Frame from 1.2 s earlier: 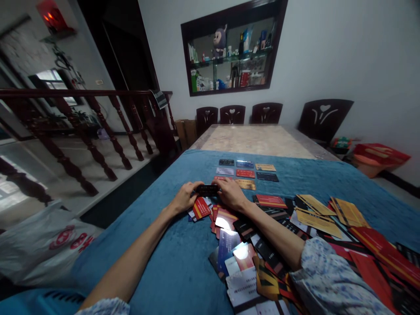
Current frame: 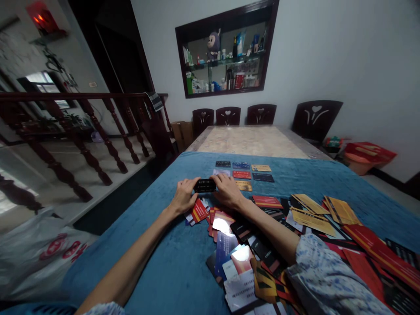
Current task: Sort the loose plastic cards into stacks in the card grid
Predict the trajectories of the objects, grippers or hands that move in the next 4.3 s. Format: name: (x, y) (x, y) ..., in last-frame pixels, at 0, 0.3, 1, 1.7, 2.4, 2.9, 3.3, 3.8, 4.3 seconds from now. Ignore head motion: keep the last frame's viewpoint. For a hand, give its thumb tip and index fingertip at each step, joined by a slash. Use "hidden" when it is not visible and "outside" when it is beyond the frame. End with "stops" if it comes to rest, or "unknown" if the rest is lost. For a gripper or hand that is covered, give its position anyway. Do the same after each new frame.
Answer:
black plastic card: (205, 186) (206, 183) (215, 177) (222, 169) (223, 162) stops
left hand: (195, 194)/(201, 178) (197, 191)/(202, 177) (205, 184)/(211, 173) (213, 175)/(218, 167) (216, 167)/(220, 162) (217, 166)/(220, 163) (217, 166)/(219, 164) (216, 166)/(220, 160) (211, 169)/(214, 167)
right hand: (215, 190)/(210, 179) (215, 187)/(211, 178) (223, 184)/(218, 172) (229, 176)/(228, 169) (230, 168)/(229, 162) (230, 167)/(229, 163) (230, 166)/(229, 164) (230, 166)/(229, 163) (228, 169)/(225, 168)

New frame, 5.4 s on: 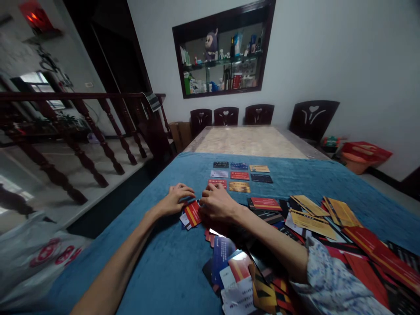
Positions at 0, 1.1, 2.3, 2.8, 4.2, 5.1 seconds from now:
red card with gold stripe: (193, 214) (195, 205) (196, 198) (197, 197) (200, 190) (205, 189)
left hand: (186, 203)/(195, 200) (189, 211)/(192, 206) (188, 196)/(190, 201) (190, 194)/(192, 198) (190, 196)/(193, 185) (196, 197)/(200, 184)
right hand: (201, 209)/(202, 206) (202, 214)/(204, 208) (207, 196)/(207, 199) (210, 195)/(205, 191) (210, 191)/(205, 183) (214, 196)/(211, 184)

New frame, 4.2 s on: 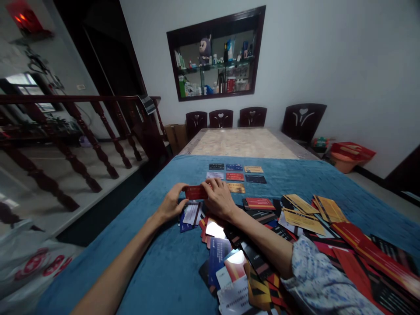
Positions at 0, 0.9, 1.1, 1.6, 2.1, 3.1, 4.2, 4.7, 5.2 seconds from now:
red card with gold stripe: (196, 192) (201, 191) (209, 189) (227, 179) (233, 175) (234, 175) hidden (235, 177) (235, 177)
left hand: (186, 199)/(189, 188) (192, 200)/(196, 187) (201, 198)/(204, 186) (219, 187)/(222, 177) (226, 180)/(228, 175) (225, 180)/(228, 178) (199, 193)/(204, 189) (190, 205)/(193, 203) (199, 218)/(193, 213)
right hand: (206, 194)/(201, 185) (210, 198)/(207, 187) (218, 196)/(216, 188) (235, 186)/(234, 178) (241, 180)/(241, 176) (243, 180)/(242, 179) (228, 182)/(225, 183) (209, 198)/(206, 199) (202, 208)/(197, 209)

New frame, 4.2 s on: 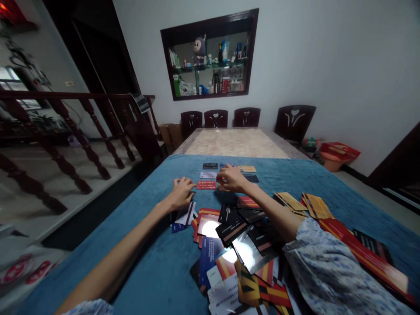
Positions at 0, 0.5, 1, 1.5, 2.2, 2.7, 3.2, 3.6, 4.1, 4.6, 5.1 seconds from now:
pale lavender card: (186, 214) (186, 214) (187, 211) (185, 211) (184, 212) (183, 212) (182, 210) (182, 205) (184, 202) stops
left hand: (193, 193)/(197, 189) (183, 205)/(186, 203) (192, 218)/(185, 213) (183, 220)/(186, 214) (180, 221)/(181, 215) (177, 223)/(180, 217) (173, 211)/(178, 214) (174, 204)/(179, 207) (176, 204)/(183, 199) (177, 207)/(183, 197) (177, 207)/(183, 197)
right hand: (221, 181)/(218, 183) (202, 198)/(199, 199) (195, 208)/(190, 209) (196, 207)/(190, 207) (192, 213)/(190, 209) (192, 215)/(189, 211) (191, 206)/(189, 207) (193, 201)/(190, 200) (197, 199)/(191, 195) (199, 199)/(191, 195) (197, 209)/(191, 194)

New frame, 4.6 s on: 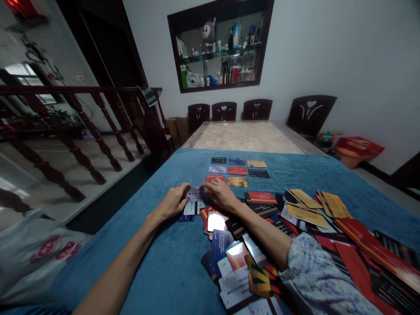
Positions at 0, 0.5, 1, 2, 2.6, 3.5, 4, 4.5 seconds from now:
pale lavender card: (194, 194) (195, 194) (196, 193) (196, 191) (207, 180) (216, 166) stops
left hand: (186, 200)/(192, 190) (187, 200)/(192, 190) (187, 202)/(191, 187) (189, 199)/(191, 190) (200, 188)/(202, 181) (209, 173)/(211, 169) stops
right hand: (208, 192)/(200, 188) (206, 201)/(200, 187) (206, 200)/(202, 185) (206, 198)/(205, 188) (218, 187)/(219, 184) (226, 173)/(226, 169) stops

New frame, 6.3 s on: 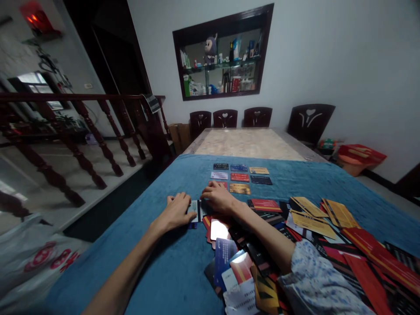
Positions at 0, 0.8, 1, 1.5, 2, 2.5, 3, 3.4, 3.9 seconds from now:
gray-blue card with black stripe: (195, 211) (195, 211) (197, 210) (195, 209) (193, 209) (192, 204) (194, 201) stops
left hand: (195, 213)/(191, 208) (187, 209)/(195, 209) (194, 213)/(191, 216) (192, 217)/(190, 218) (188, 217)/(189, 216) (184, 207)/(186, 212) (184, 203)/(191, 202) (184, 203)/(193, 196) (185, 206)/(189, 194)
right hand: (206, 201)/(200, 201) (208, 208)/(197, 205) (208, 209)/(196, 205) (206, 209)/(198, 206) (203, 206)/(198, 206) (200, 198)/(198, 202) (203, 196)/(199, 197) (205, 201)/(198, 194) (205, 204)/(199, 191)

